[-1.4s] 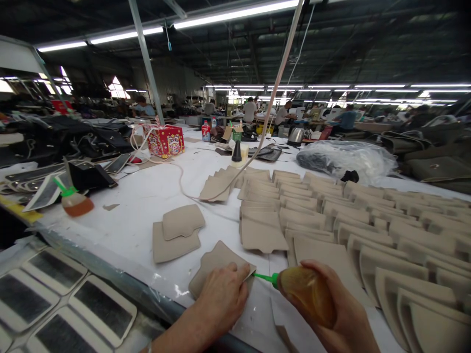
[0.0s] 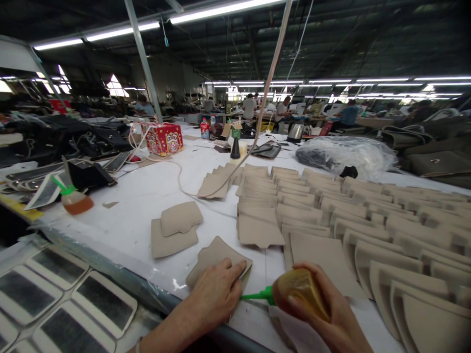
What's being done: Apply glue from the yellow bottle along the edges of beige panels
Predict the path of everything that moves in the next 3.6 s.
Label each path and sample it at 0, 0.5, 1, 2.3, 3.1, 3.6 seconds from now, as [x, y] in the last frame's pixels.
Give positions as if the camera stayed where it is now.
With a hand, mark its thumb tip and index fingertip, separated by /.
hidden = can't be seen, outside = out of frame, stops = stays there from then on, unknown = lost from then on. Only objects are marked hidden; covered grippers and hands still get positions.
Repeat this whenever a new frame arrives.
yellow glue bottle with green nozzle: [298, 294] [301, 294] [296, 308] [299, 310] [301, 305] [298, 303]
right hand: [294, 285]/[300, 265] [294, 294]/[300, 274] [291, 305]/[295, 280] [290, 315]/[295, 284] [295, 308]/[302, 282] [293, 299]/[298, 274]

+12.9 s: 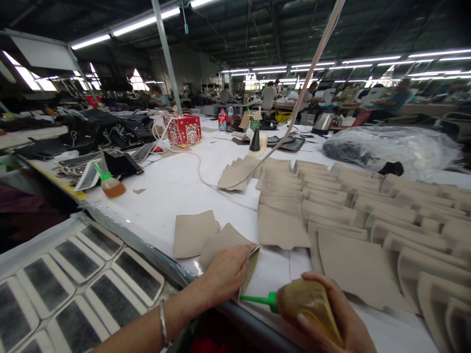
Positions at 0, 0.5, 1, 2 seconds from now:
yellow glue bottle with green nozzle: [305, 307] [309, 310] [311, 297] [315, 273]

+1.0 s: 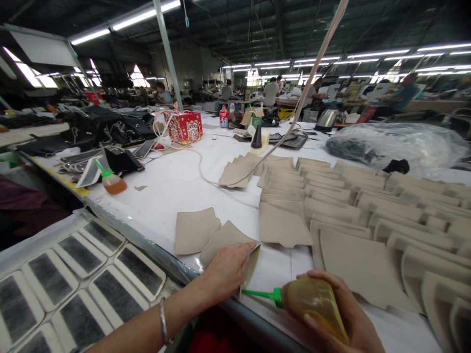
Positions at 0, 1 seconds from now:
yellow glue bottle with green nozzle: [312, 295] [316, 271]

